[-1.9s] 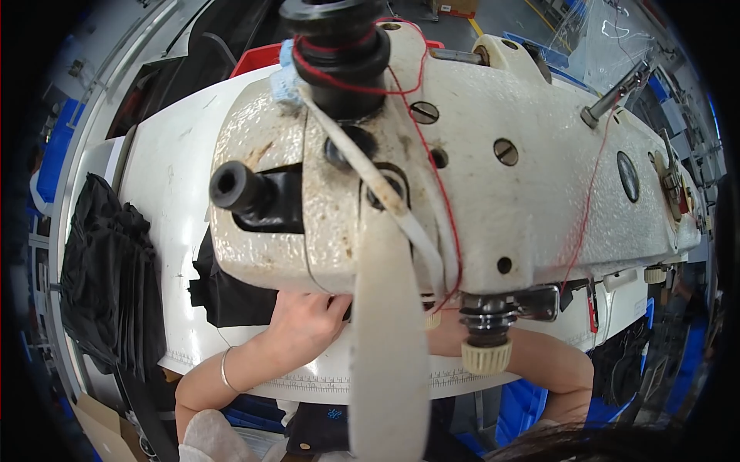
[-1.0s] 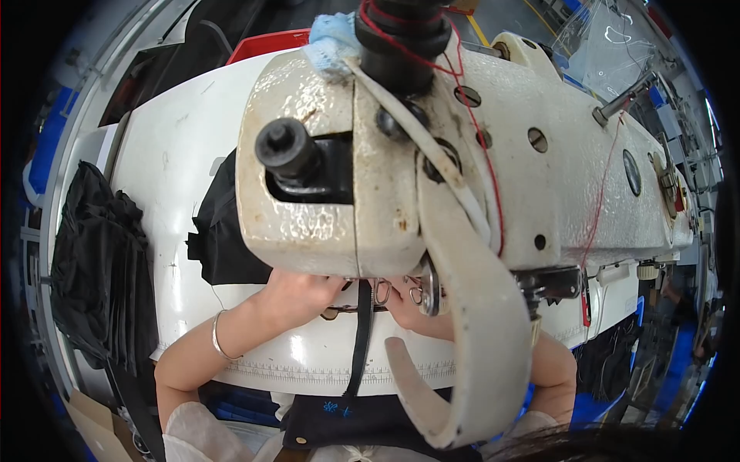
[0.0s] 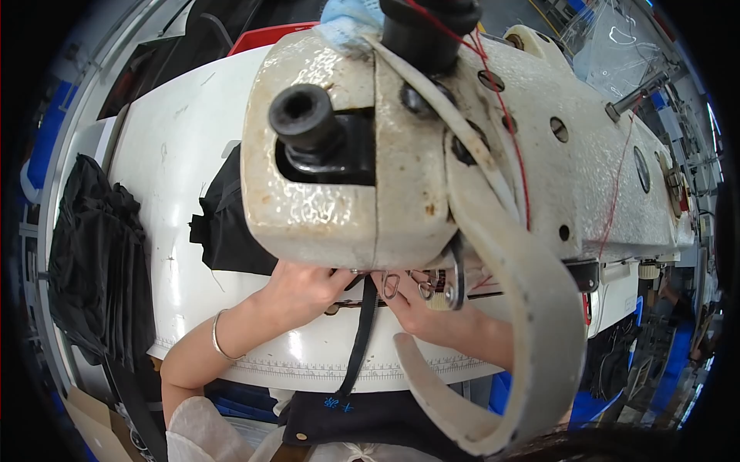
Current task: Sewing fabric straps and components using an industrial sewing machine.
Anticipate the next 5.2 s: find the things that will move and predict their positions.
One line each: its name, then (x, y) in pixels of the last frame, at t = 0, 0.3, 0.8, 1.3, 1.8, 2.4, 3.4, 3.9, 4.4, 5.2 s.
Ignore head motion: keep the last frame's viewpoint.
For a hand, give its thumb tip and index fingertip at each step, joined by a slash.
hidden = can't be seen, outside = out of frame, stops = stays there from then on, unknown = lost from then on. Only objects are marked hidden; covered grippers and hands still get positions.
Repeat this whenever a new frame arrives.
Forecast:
black fabric pouch with grey patch: (229, 229) (234, 224) (238, 215) (240, 210) (256, 220) (245, 257) (234, 234) (303, 301) (303, 277) (317, 301)
black zipper strip: (363, 333) (365, 331) (365, 322) (361, 315) (362, 309) (363, 333) (358, 306) (374, 300) stops
left hand: (333, 283)/(348, 267) (338, 287)/(354, 269) (338, 271)/(351, 256) (335, 268)/(346, 253) (340, 284)/(349, 266) (336, 303)/(358, 279) (337, 270)/(350, 256) (331, 386)/(338, 375) (286, 335)/(303, 313) (353, 372)/(367, 355)
right hand: (407, 282)/(380, 264) (410, 282)/(378, 267) (389, 284)/(372, 263) (403, 291)/(395, 278) (404, 290)/(398, 277) (392, 315)/(390, 306) (393, 294)/(382, 282) (393, 365)/(380, 355) (394, 372)/(383, 362) (397, 372)/(390, 363)

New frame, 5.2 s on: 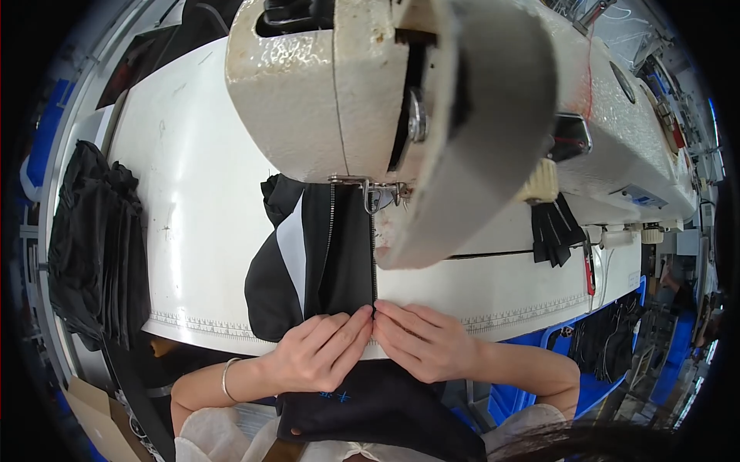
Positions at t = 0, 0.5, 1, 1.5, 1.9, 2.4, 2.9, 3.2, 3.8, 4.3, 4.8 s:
black fabric pouch with grey patch: (310, 263) (306, 253) hidden hidden hidden hidden hidden (259, 228) (278, 129) (266, 239) (338, 318)
left hand: (348, 339)/(362, 319) (346, 323)/(362, 300) (323, 247)/(345, 224) (341, 255)/(355, 233) (337, 249)/(357, 227) (334, 251)/(357, 230) (328, 258)/(353, 240) (333, 252)/(357, 236) (331, 206)/(344, 184) (368, 274)/(357, 257) (259, 279)/(244, 271)
right hand: (394, 339)/(386, 328) (402, 329)/(387, 309) (386, 259)/(386, 252) (389, 244)/(391, 239) (388, 245)/(386, 239) (389, 254)/(381, 246) (402, 247)/(391, 233) (394, 253)/(383, 240) (395, 235)/(384, 218) (371, 275)/(369, 258) (430, 304)/(434, 282)

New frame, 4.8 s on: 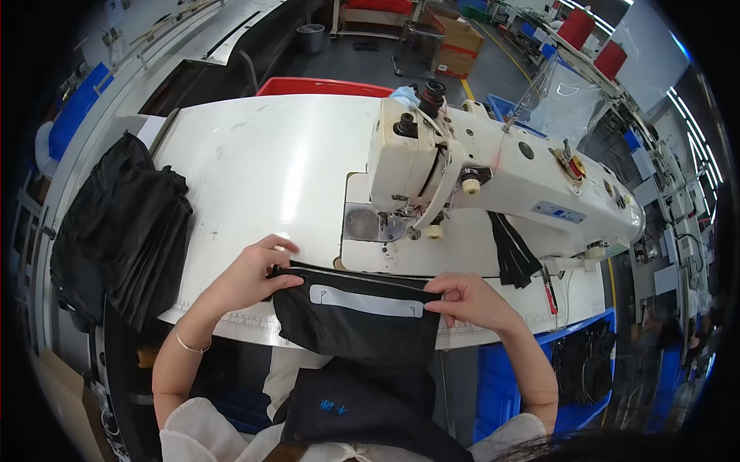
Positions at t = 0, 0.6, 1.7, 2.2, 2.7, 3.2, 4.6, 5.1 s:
black fabric pouch with grey patch: (358, 318) (491, 369) hidden hidden hidden hidden hidden hidden
black fabric pouch with white label: (111, 225) (111, 225) (111, 225) (111, 225) (139, 224) (322, 20) (313, 277) (335, 260)
left hand: (300, 283)/(288, 276) (330, 306)/(327, 270) (330, 295)/(333, 289) (113, 276)/(112, 279) (114, 272)/(110, 271) (123, 285)/(136, 258) (337, 212)/(339, 201) (384, 184)/(385, 173)
right hand: (427, 309)/(429, 297) (515, 360)/(512, 365) (520, 377)/(523, 377) (304, 310)/(295, 302) (122, 272)/(132, 267) (327, 17)/(315, 20) (357, 332)/(338, 302) (372, 307)/(359, 284)

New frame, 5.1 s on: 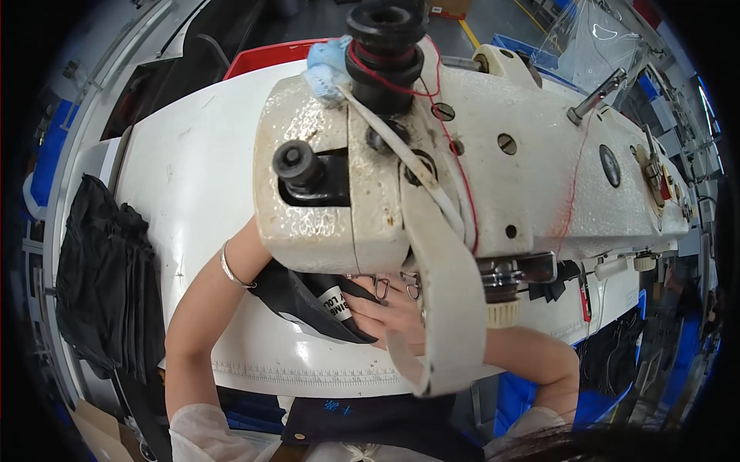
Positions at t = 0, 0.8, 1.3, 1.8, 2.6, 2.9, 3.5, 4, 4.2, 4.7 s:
black fabric pouch with white label: (310, 296) (306, 278) (306, 278) (306, 278) (306, 278) (306, 278) (306, 278) (306, 278) (306, 278) (258, 227)
black zipper strip: hidden hidden (527, 244) (541, 384) (380, 421) (380, 410) (376, 431) (390, 432) (416, 382) (388, 329)
left hand: (362, 180)/(361, 162) (261, 192)/(267, 188) (503, 245)/(523, 221) (528, 319)/(534, 325) (368, 424)/(374, 414) (371, 413)/(370, 406) (160, 352)/(159, 340) (380, 447)/(383, 438) (384, 355)/(389, 332) (344, 286)/(340, 272)
right hand: (368, 334)/(349, 309) (508, 204)/(514, 191) (530, 183)/(533, 169) (551, 387)/(547, 363) (387, 424)/(394, 412) (387, 415)/(393, 413) (600, 382)/(592, 378) (379, 438)/(368, 420) (413, 396)/(408, 359) (404, 290)/(385, 273)

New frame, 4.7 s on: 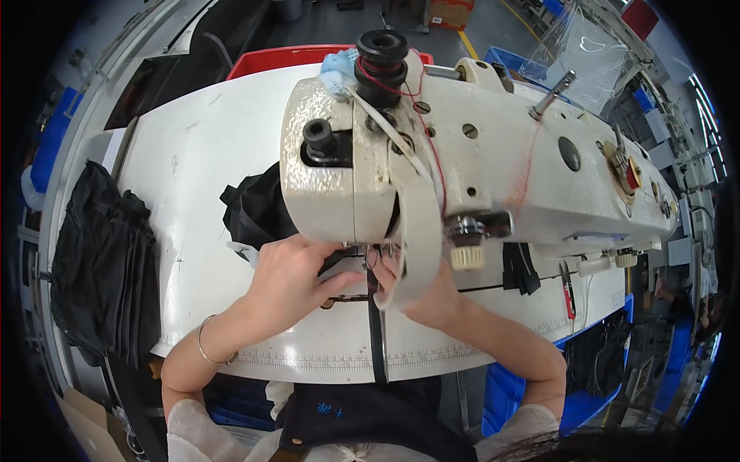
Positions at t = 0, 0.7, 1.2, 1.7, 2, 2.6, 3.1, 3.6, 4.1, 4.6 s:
black fabric pouch with white label: (259, 214) (230, 186) (229, 189) (228, 192) (227, 194) (237, 221) (240, 207) (249, 206) (264, 228) (240, 240)
black zipper strip: (376, 318) (367, 323) (366, 329) (365, 328) (367, 332) (367, 324) (368, 324) (367, 317) (367, 322) (365, 326)
left hand: (335, 273)/(332, 259) (316, 278)/(332, 261) (321, 288)/(342, 270) (323, 290)/(348, 271) (324, 291)/(349, 274) (331, 294)/(349, 271) (332, 284)/(348, 261) (328, 286)/(337, 262) (332, 285)/(333, 266) (316, 275)/(329, 259)
right hand: (391, 281)/(374, 265) (371, 310)/(366, 292) (367, 301)/(363, 296) (364, 302)/(357, 292) (373, 305)/(375, 288) (373, 296)/(362, 277) (368, 296)/(358, 281) (410, 277)/(404, 275) (380, 288)/(366, 275) (384, 301)/(377, 292)

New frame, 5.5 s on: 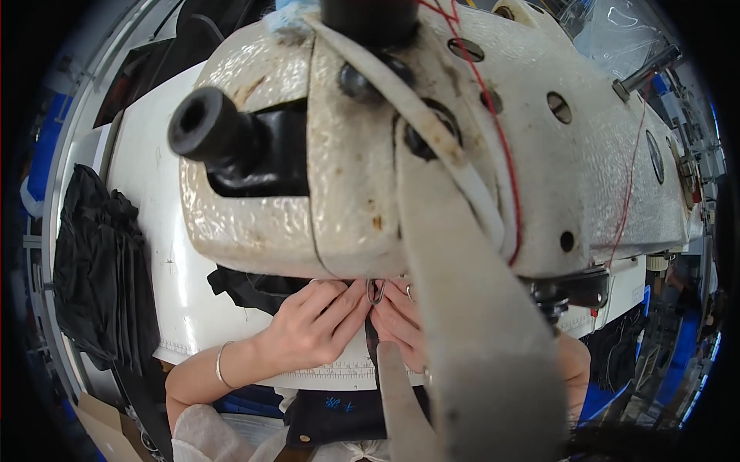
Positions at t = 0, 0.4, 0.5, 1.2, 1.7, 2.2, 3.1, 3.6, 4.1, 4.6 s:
black fabric pouch with white label: (257, 289) (256, 292) (248, 284) (289, 260) (301, 280) (263, 268) (309, 291) (314, 288) (314, 293) (368, 316)
black zipper strip: (372, 337) (373, 340) (375, 337) (371, 321) (378, 311) (368, 302) (377, 310) (378, 311) (379, 304) (423, 371)
left hand: (336, 313)/(354, 294) (343, 314)/(358, 290) (343, 314)/(358, 291) (313, 359)/(308, 356) (328, 379)/(337, 364) (256, 272)/(272, 272) (343, 384)/(354, 372) (353, 380)/(366, 363) (352, 376)/(367, 361) (350, 300)/(368, 279)
right hand: (391, 329)/(380, 309) (399, 334)/(384, 320) (395, 326)/(382, 310) (373, 410)/(355, 372) (398, 394)/(377, 371) (396, 388)/(383, 370) (396, 399)/(385, 378) (396, 398)/(387, 378) (397, 401)/(386, 378) (404, 312)/(386, 293)

